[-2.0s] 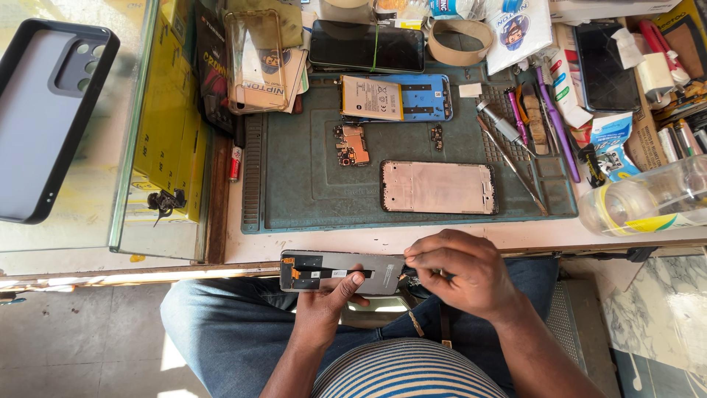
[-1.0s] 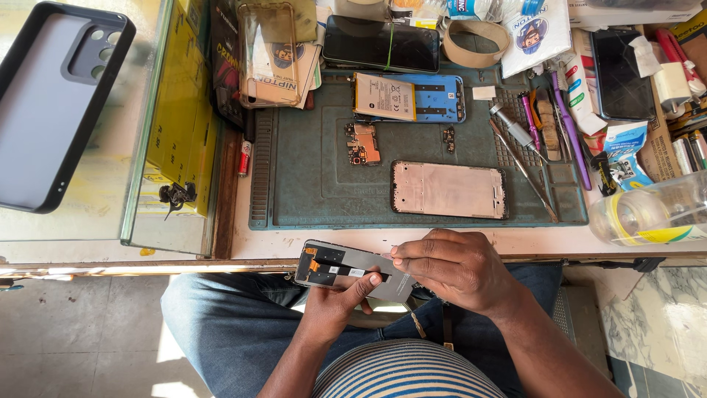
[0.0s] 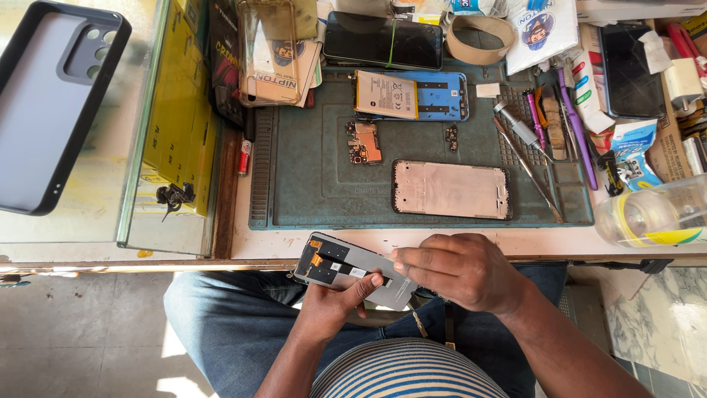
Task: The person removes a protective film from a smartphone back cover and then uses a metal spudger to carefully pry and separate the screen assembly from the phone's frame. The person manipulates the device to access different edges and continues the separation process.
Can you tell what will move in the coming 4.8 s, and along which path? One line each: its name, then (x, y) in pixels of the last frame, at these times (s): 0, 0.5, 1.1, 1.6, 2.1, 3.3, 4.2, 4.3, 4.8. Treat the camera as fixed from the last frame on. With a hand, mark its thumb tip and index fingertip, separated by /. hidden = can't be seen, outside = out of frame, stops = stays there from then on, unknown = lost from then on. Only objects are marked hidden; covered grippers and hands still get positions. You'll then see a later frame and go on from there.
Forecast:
right hand: (410, 278)/(402, 268) (407, 274)/(401, 268) (409, 263)/(417, 260) (406, 265)/(411, 262) (404, 260)/(412, 259) (407, 255)/(408, 252) (401, 275)/(403, 268) stops

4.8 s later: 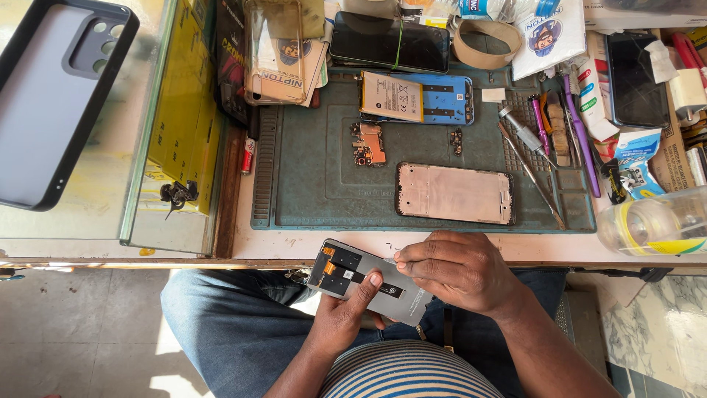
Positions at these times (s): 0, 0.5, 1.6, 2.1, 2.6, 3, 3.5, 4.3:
small metal scalpel blade: (391, 259) (398, 261) (389, 258) (387, 257) (381, 256) (373, 255) stops
right hand: (404, 278)/(403, 269) (407, 273)/(412, 270) (400, 273)/(402, 266) (398, 270)/(402, 265) (394, 270)/(395, 263) (383, 268)/(383, 259) stops

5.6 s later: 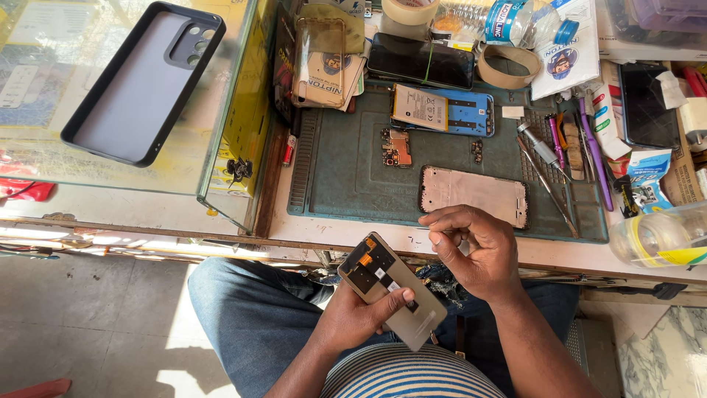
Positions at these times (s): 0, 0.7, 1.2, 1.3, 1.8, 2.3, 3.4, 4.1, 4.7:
phone display panel with silver back and orange flex cable: (392, 291) (394, 296) (380, 289) (372, 284) (368, 292) stops
small metal scalpel blade: (424, 228) (412, 234) (410, 237) (410, 236) (405, 242) (400, 243) (401, 247) stops
left hand: (411, 292)/(401, 286) (402, 278)/(400, 275) (394, 285)/(383, 287) (387, 276)/(375, 279) (382, 277)/(369, 271) (384, 266)/(370, 285) stops
right hand: (435, 236)/(434, 229) (421, 235)/(413, 230) (424, 234)/(414, 232) (422, 233)/(415, 233) (418, 238)/(407, 237) (414, 240)/(402, 239) (414, 245)/(404, 246) stops

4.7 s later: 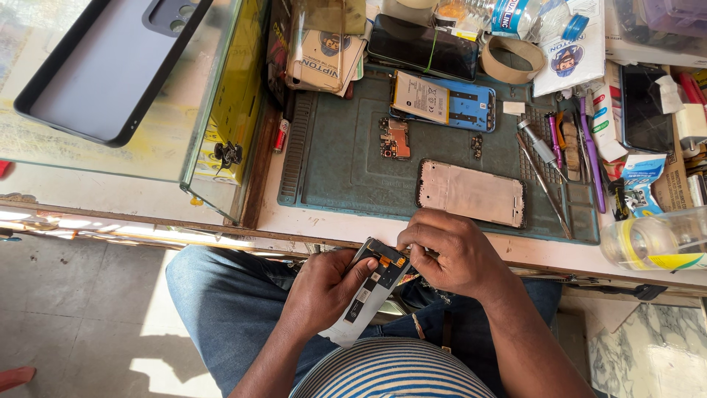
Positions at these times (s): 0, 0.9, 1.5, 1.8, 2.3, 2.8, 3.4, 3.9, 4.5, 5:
phone display panel with silver back and orange flex cable: (365, 291) (366, 295) (378, 302) (377, 305) (376, 306) (382, 273) (365, 215) (401, 269) (350, 201) (358, 196)
small metal scalpel blade: (401, 248) (402, 242) (399, 245) (398, 238) (406, 238) (441, 207) (427, 199) (448, 191) (462, 179) (456, 187)
left hand: (374, 262)/(367, 279) (379, 266)/(366, 287) (393, 273)/(374, 292) (391, 273)/(375, 296) (392, 273)/(382, 287) (355, 245)/(378, 246) (341, 230)/(351, 199) (337, 271)/(372, 249) (326, 241)/(311, 198) (347, 247)/(312, 177)
right hand: (414, 245)/(403, 245) (417, 237)/(407, 239) (411, 244)/(400, 241) (411, 243)/(398, 236) (421, 236)/(411, 232) (452, 213)/(450, 203) (432, 234)/(428, 211) (450, 221)/(454, 198) (466, 215)/(465, 189) (458, 223)/(457, 199)

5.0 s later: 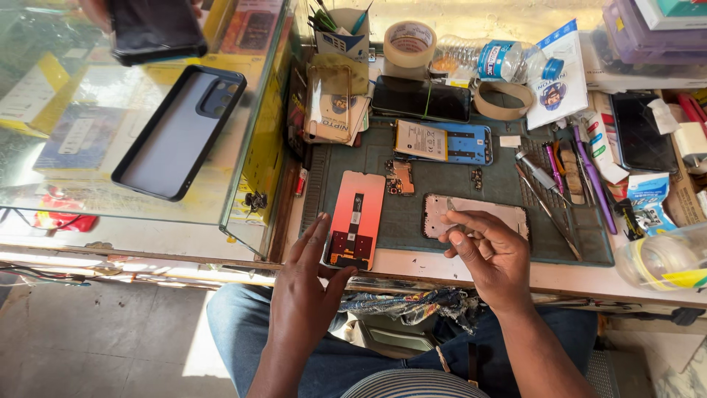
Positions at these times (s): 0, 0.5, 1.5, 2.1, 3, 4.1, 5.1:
phone display panel with silver back and orange flex cable: (356, 220) (386, 211) stops
small metal scalpel blade: (451, 208) (451, 211) (464, 225) stops
black smartphone: (158, 27) (212, 17) (355, 218) (428, 309) outside (688, 83) (655, 91)
left hand: (357, 266)/(323, 209) (192, 46)/(159, 86) (295, 170)/(298, 160) (448, 246)/(415, 252) (363, 219)/(363, 217) (354, 222)/(350, 213) (351, 223)/(346, 212)
right hand: (455, 240)/(451, 218) (458, 242)/(452, 222) (485, 233)/(485, 217) (519, 308)/(420, 292) outside outside (671, 99)/outside

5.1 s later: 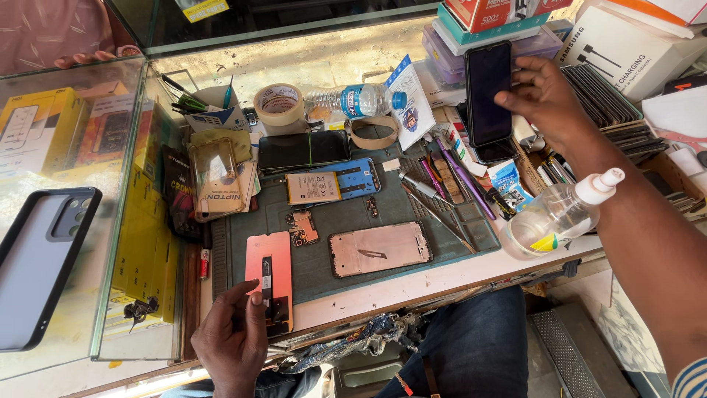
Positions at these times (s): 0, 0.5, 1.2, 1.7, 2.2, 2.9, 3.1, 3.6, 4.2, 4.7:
black smartphone: (488, 93) (491, 104) (545, 60) (534, 110) (556, 63) (528, 82) (520, 87) (509, 95) stops
left hand: (257, 293)/(251, 282) (256, 291)/(250, 282) (257, 291)/(251, 282) (255, 292)/(250, 283) (255, 292)/(249, 283) (256, 293)/(251, 285) (256, 293)/(251, 284) (253, 295)/(248, 287) outside (252, 300)/(250, 290)
right hand: (499, 97)/(518, 62) (495, 93)/(496, 82) (561, 50)/(554, 40) (542, 76)/(547, 44) (587, 32)/(597, 9) (548, 51)/(550, 27) (543, 57)/(553, 33) (588, 37)/(591, 28) (507, 206)/(503, 198) (390, 267)/(390, 259)

